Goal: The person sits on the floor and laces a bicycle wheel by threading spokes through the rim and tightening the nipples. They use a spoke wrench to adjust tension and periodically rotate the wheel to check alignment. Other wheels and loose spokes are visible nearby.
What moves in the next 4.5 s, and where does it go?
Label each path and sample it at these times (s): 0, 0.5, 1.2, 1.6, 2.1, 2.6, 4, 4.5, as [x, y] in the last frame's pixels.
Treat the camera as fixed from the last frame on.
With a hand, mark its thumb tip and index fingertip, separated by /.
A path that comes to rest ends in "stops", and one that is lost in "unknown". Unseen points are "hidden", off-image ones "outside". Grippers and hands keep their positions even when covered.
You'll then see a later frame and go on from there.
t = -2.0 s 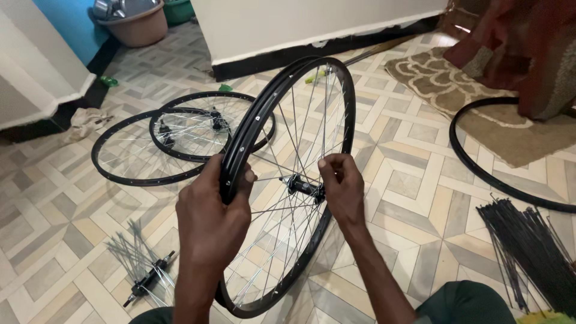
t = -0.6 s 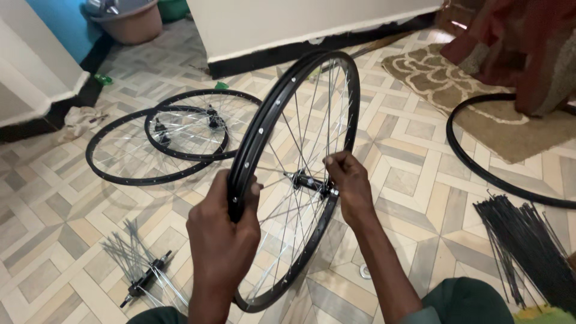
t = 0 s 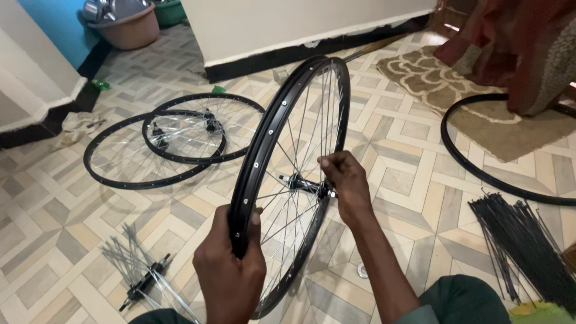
black-rimmed bicycle wheel: [293, 185] [287, 189] [285, 191] [285, 193] [281, 191] [279, 186] [293, 187] [294, 187]
silver spoke: hidden hidden hidden hidden [284, 168] [287, 163] [292, 181] [233, 172]
left hand: [253, 216]/[249, 216] [264, 211]/[237, 182] [275, 191]/[265, 156] [273, 196]/[267, 160] [259, 187]/[252, 153] [267, 186]/[259, 157] [273, 215]/[270, 185] [286, 238]/[275, 208]
right hand: [321, 158]/[323, 161] [317, 168]/[311, 169] [311, 165]/[309, 169] [312, 170]/[311, 156] [301, 168]/[307, 162] [291, 158]/[303, 159] [325, 179]/[324, 184] [330, 141]/[338, 125]

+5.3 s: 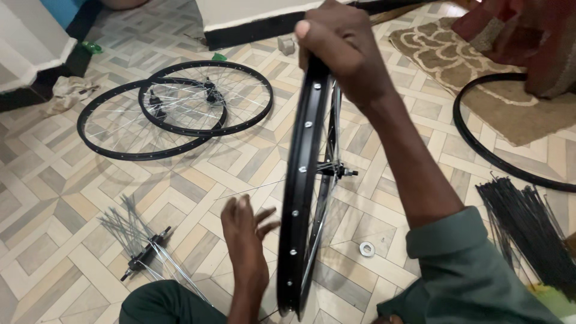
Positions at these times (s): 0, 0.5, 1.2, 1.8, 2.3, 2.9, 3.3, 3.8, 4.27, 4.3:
black-rimmed bicycle wheel: [313, 169] [316, 165] [309, 170] [310, 166] [314, 168] [315, 169] [306, 169] [295, 174] stops
silver spoke: [252, 188] [252, 193] [245, 193] [256, 195] [268, 197] [288, 178] [300, 167] [282, 181] [297, 172] [298, 170]
left hand: [240, 207]/[237, 202] [239, 189]/[251, 182] [244, 194]/[245, 188] [294, 197]/[294, 176] [296, 189]/[304, 176] [308, 178]/[313, 158] [319, 169]/[306, 160] [314, 167]/[306, 163] [311, 165]/[303, 158] [311, 164]/[304, 158]
right hand: [304, 30]/[312, 66] [302, 21]/[305, 59] [304, 23]/[305, 63] [313, 11]/[307, 51] [317, 9]/[311, 56] [310, 13]/[307, 60] [306, 12]/[303, 59] [297, 19]/[295, 58] [288, 20]/[285, 63] [288, 20]/[285, 62]

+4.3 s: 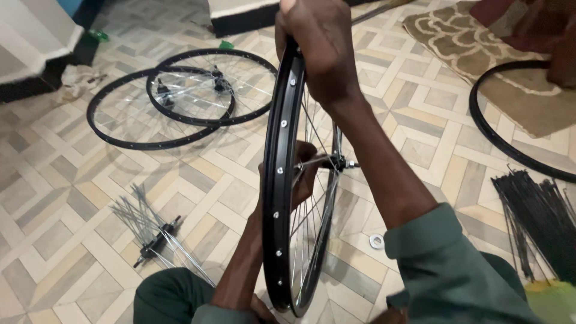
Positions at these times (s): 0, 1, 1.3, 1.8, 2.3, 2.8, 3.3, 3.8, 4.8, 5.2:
black-rimmed bicycle wheel: [306, 166] [309, 172] [314, 166] [313, 170] [310, 164] [297, 151] [310, 160] [277, 162] [278, 167] [291, 183]
silver spoke: [306, 163] [260, 136] [244, 126] [249, 138] [296, 147] [341, 156] [386, 164] [425, 186] [514, 236] [514, 236]
left hand: [320, 156]/[312, 150] [317, 138]/[309, 137] [297, 148]/[293, 139] [252, 133]/[253, 131] [225, 138]/[262, 113] [265, 100]/[259, 37] [246, 116]/[254, 56] [227, 111]/[250, 54] [234, 103]/[228, 57] [246, 110]/[241, 72]
right hand: [297, 2]/[294, 49] [307, 16]/[311, 64] [327, 8]/[322, 50] [311, 14]/[314, 59] [311, 10]/[312, 43] [343, 95]/[358, 83] [421, 174]/[409, 171] [465, 223]/[493, 211] [251, 295]/[264, 254] [289, 275]/[299, 253]

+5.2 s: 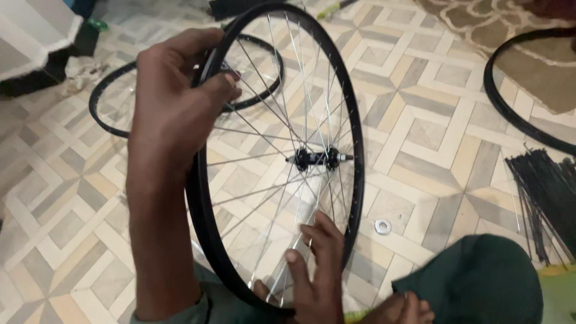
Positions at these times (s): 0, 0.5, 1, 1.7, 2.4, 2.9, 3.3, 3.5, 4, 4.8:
black-rimmed bicycle wheel: [284, 159] [289, 141] [296, 140] [294, 140] [289, 135] [293, 133] stops
silver spoke: hidden [293, 229] [303, 220] [304, 186] [309, 169] [313, 154] [315, 153] [308, 151] [308, 143] [307, 140]
left hand: [231, 81]/[225, 41] [271, 28]/outside [293, 13]/outside outside outside outside outside outside outside outside
right hand: [289, 253]/[299, 231] [297, 249]/[292, 248] [310, 243]/[300, 231] [322, 183]/[307, 181] [317, 165]/[312, 157] [316, 147]/[317, 130] [318, 144]/[318, 139] [315, 142]/[320, 135] [313, 133]/[321, 132] [307, 137]/[318, 135]

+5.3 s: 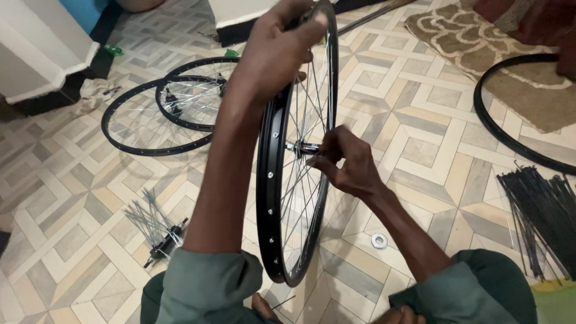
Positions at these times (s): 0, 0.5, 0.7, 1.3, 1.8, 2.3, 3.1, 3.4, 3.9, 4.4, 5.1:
black-rimmed bicycle wheel: [298, 148] [296, 155] [298, 162] [278, 162] [276, 162] [272, 162] [271, 163] [274, 164] [281, 160] stops
silver spoke: [306, 157] [305, 127] [308, 126] [287, 117] [287, 117] [278, 116] [285, 122] [287, 124] [282, 134] [285, 134] [295, 138]
left hand: [322, 22]/[309, 4] [276, 121]/[290, 104] [289, 125]/[296, 107] [286, 116]/[280, 81] [284, 115]/[282, 80] [278, 114]/[283, 85] [284, 109]/[292, 92] [285, 112]/[291, 97] [288, 120]/[291, 95] [284, 120]/[274, 88] [296, 126]/[274, 91]
right hand: [308, 163]/[325, 150] [309, 138]/[326, 143] [308, 136]/[321, 145] [293, 135]/[313, 150] [296, 132]/[311, 149] [294, 136]/[306, 149] [298, 140]/[308, 152] [301, 133]/[311, 118] [299, 133]/[315, 98] [294, 132]/[307, 118] [310, 122]/[309, 122]

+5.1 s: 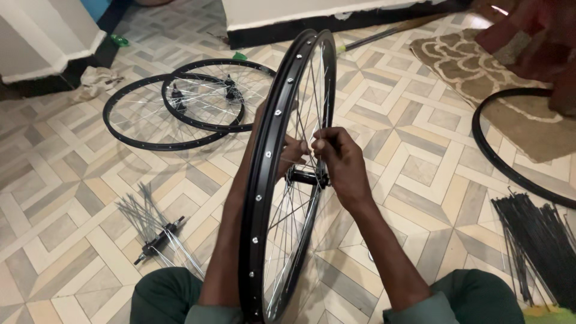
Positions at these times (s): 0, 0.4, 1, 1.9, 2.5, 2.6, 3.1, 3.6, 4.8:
black-rimmed bicycle wheel: [290, 176] [289, 181] [282, 183] [295, 184] [313, 178] [324, 178] [284, 174] [285, 180] [327, 182]
silver spoke: [304, 155] [303, 147] [298, 140] [262, 107] [294, 138] [309, 147] [270, 183] [266, 172] [325, 176]
left hand: [309, 145]/[287, 107] [266, 124]/[279, 95] [288, 118]/[285, 107] [288, 126]/[289, 118] [295, 134]/[295, 140] [305, 140]/[303, 144] [278, 166]/[275, 159] [284, 178]/[279, 169] [333, 182]/[336, 172]
right hand: [320, 140]/[318, 140] [318, 146]/[317, 145] [313, 151]/[315, 152] [320, 156]/[319, 152] [335, 291]/[342, 213] [321, 275]/[353, 207] [289, 303]/[297, 278] [279, 302]/[286, 290] [360, 172]/[364, 149]

